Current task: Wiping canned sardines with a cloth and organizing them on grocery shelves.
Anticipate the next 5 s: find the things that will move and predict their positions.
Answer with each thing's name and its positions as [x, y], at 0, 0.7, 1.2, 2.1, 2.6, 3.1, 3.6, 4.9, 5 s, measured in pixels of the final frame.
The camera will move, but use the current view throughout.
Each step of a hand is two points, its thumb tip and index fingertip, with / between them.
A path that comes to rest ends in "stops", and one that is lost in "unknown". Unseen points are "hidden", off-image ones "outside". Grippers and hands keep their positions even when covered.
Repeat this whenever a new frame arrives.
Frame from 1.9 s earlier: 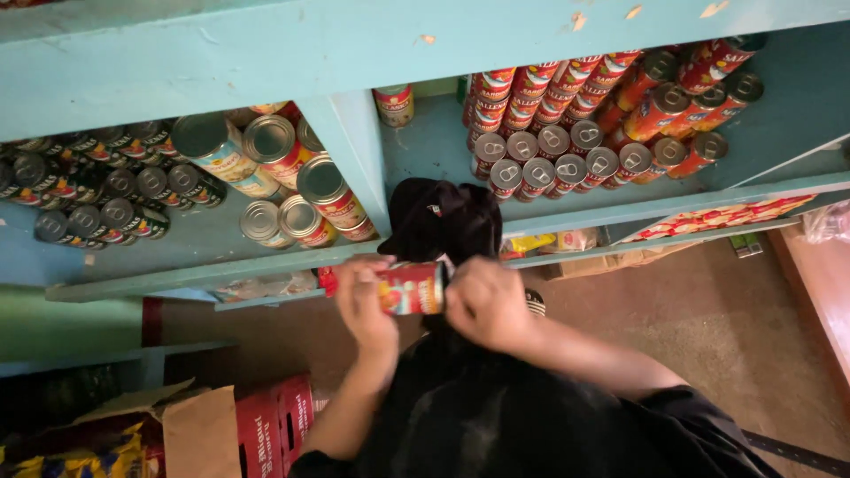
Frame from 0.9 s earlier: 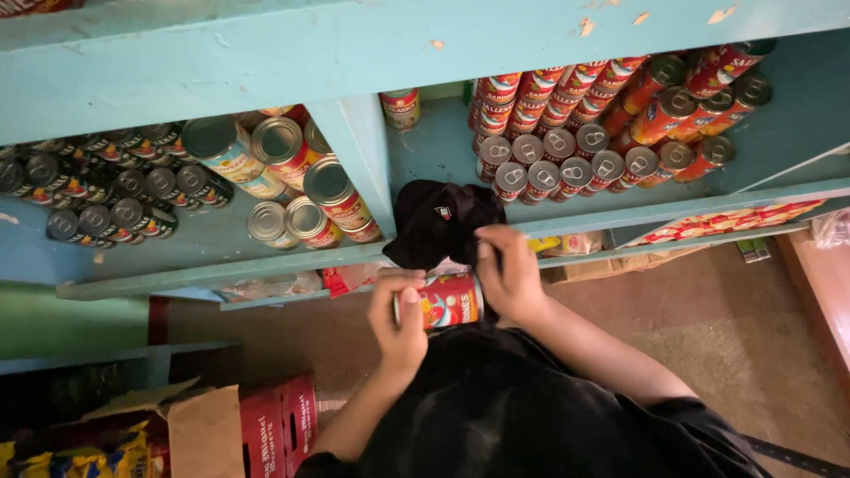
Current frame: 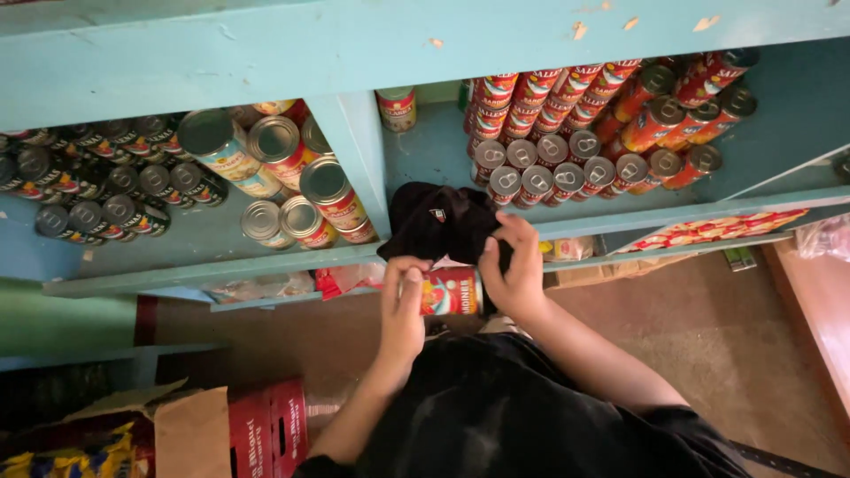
red Sallenas sardine can: [444, 292] [448, 299] [460, 285] [490, 267] [526, 271] [511, 259] [499, 258] [444, 267] [456, 278]
black cloth: [442, 226] [435, 228] [468, 221] [485, 213] [491, 223] [484, 216] [485, 215] [463, 233] [474, 232]
left hand: [420, 273]/[430, 274] [443, 296]/[435, 282] [446, 280]/[440, 266] [472, 260]/[467, 250] [517, 262]/[506, 250] [496, 245]/[489, 235] [478, 245]/[474, 235] [422, 264]/[421, 257] [448, 274]/[437, 262]
right hand: [491, 245]/[499, 218] [489, 251]/[486, 222] [508, 273]/[499, 253] [530, 253]/[525, 232] [561, 231]/[559, 213] [559, 201]/[560, 176] [544, 228]/[536, 209] [470, 241]/[466, 225] [473, 211]/[465, 209]

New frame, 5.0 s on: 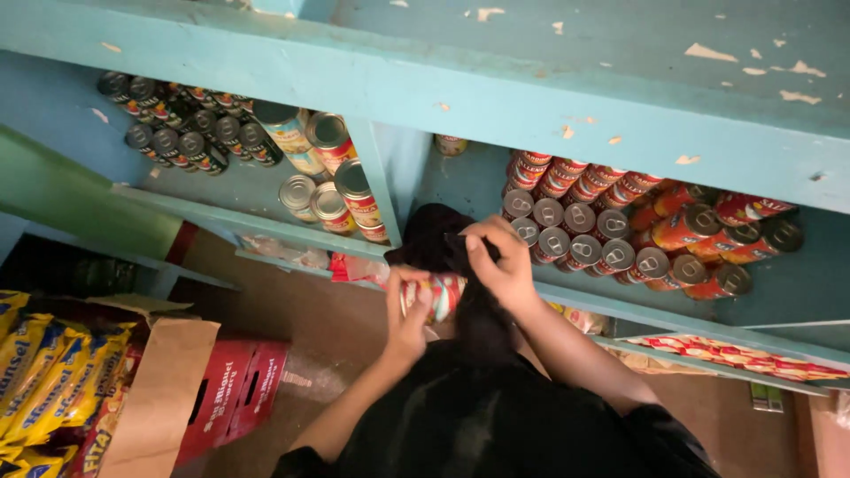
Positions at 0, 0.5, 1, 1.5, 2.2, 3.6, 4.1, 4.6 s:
red Sallenas sardine can: [434, 296] [443, 304] [397, 267] [436, 272] hidden outside outside outside
black cloth: [458, 259] [460, 256] [453, 219] [447, 220] [431, 224] stops
left hand: [427, 289]/[424, 276] [437, 284]/[444, 279] [412, 295]/[352, 263] [476, 318]/[435, 222] unknown
right hand: [470, 242]/[465, 237] [483, 267]/[469, 259] [460, 220]/[473, 185] [515, 329]/[561, 221] unknown

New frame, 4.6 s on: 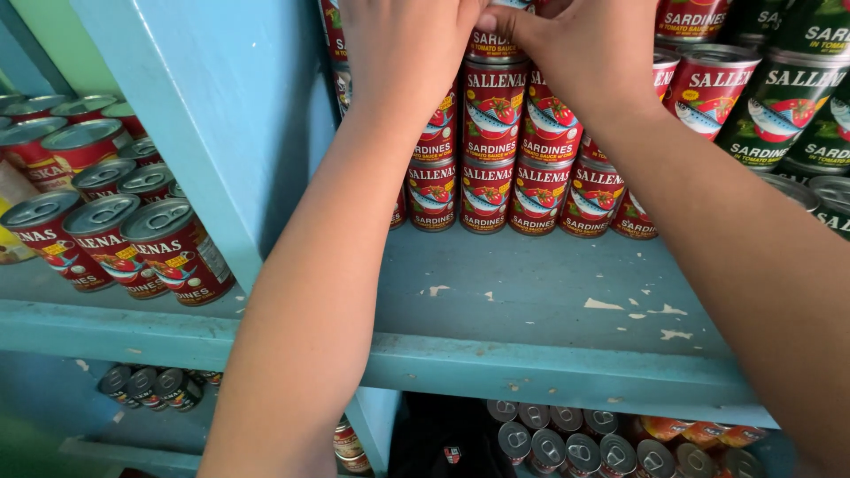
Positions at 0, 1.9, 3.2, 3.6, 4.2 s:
right hand: [487, 11]/[527, 4] [486, 28]/[522, 21] [735, 457]/[741, 457] [644, 418]/[678, 399] [641, 391]/[698, 371]

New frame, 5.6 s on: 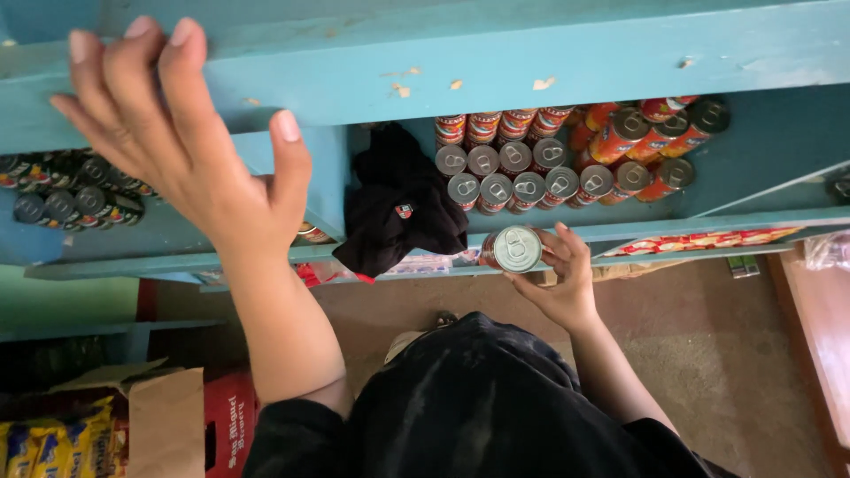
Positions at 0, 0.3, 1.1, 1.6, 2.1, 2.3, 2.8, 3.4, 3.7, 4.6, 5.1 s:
black cloth: [400, 206] [400, 206] [400, 206] [365, 199] [385, 202] [381, 204] [357, 226] [418, 269] [443, 266] [446, 291] [443, 295]
red Sallenas sardine can: [513, 248] [505, 256] [374, 269] [340, 267] [345, 257] [355, 260] [363, 265] [404, 249] [421, 247] [427, 254] [423, 253]
left hand: [288, 104]/[196, 36] [439, 256]/[403, 194] [384, 278]/[360, 235] [350, 272]/[323, 229] [359, 265]/[327, 228] [371, 265]/[337, 231] [381, 273]/[343, 239] [412, 253]/[395, 225] [421, 248]/[415, 225] [424, 248]/[424, 230] [424, 247]/[423, 229]
right hand: [513, 280]/[558, 230] [504, 287]/[559, 227] [450, 268]/[446, 226] [446, 259]/[449, 227] [447, 255]/[463, 237] [452, 254]/[463, 244] [461, 269]/[471, 265] [458, 284]/[466, 273] [474, 273]/[481, 258] [481, 284]/[485, 271] [481, 280]/[482, 266]

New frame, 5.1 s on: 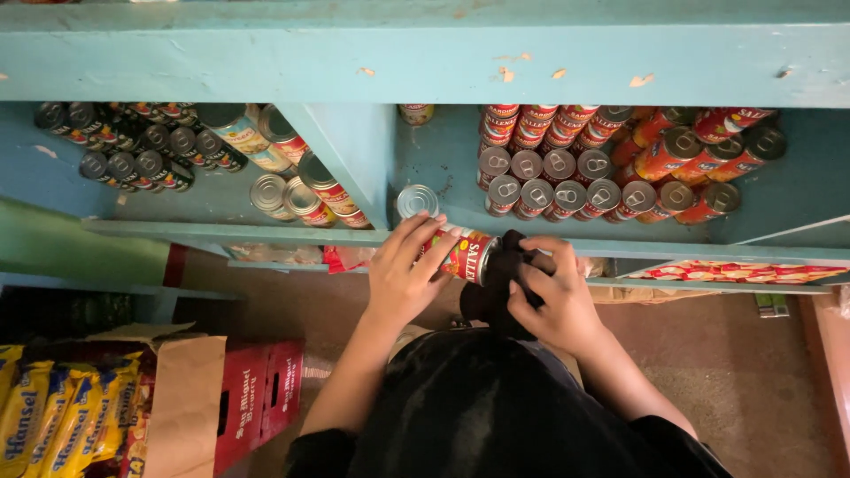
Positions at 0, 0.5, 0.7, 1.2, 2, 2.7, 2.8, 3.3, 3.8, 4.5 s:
black cloth: [497, 284] [499, 289] [498, 290] [503, 293] [530, 318] [516, 316] [516, 316] [535, 316] [560, 322] [564, 302]
red Sallenas sardine can: [458, 252] [463, 252] [461, 250] [462, 254] [487, 269] [489, 272] [489, 274] [499, 280] [512, 285] [508, 274]
left hand: [459, 246]/[462, 228] [460, 246]/[463, 226] [458, 248]/[459, 223] [462, 254]/[463, 228] [488, 269]/[489, 242] [487, 271]/[494, 248] [487, 272]/[495, 249] [500, 282]/[507, 252] [512, 291]/[524, 259] [504, 282]/[518, 251]
right hand: [511, 285]/[513, 272] [512, 287]/[511, 276] [513, 290]/[509, 275] [515, 290]/[509, 276] [514, 296]/[520, 284] [516, 294]/[518, 281] [523, 289]/[526, 272] [531, 296]/[529, 286] [539, 307]/[543, 299] [531, 299]/[532, 292]

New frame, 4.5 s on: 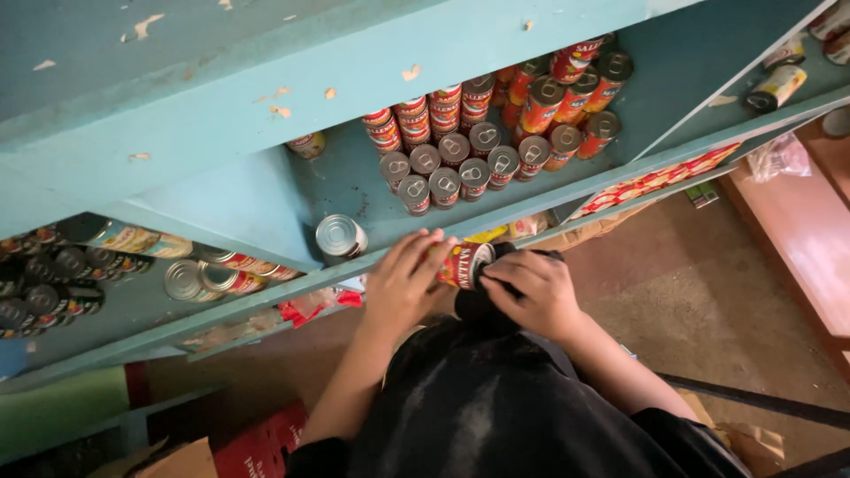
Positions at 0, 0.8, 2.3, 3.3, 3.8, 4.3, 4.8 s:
black cloth: [494, 288] [476, 280] [498, 281] [500, 298] [500, 295] [509, 289] [508, 287]
red Sallenas sardine can: [458, 263] [434, 250] [445, 276] [460, 281] [457, 280] [467, 281] [463, 289]
left hand: [459, 271]/[458, 239] [438, 262]/[434, 230] [447, 283]/[446, 254] [462, 294]/[459, 259] [462, 291]/[456, 259] [469, 293]/[464, 262] [470, 305]/[466, 261]
right hand: [488, 277]/[486, 271] [469, 292]/[468, 254] [483, 274]/[482, 267] [494, 287]/[491, 274] [497, 278]/[496, 264] [501, 278]/[503, 267] [503, 290]/[503, 282]

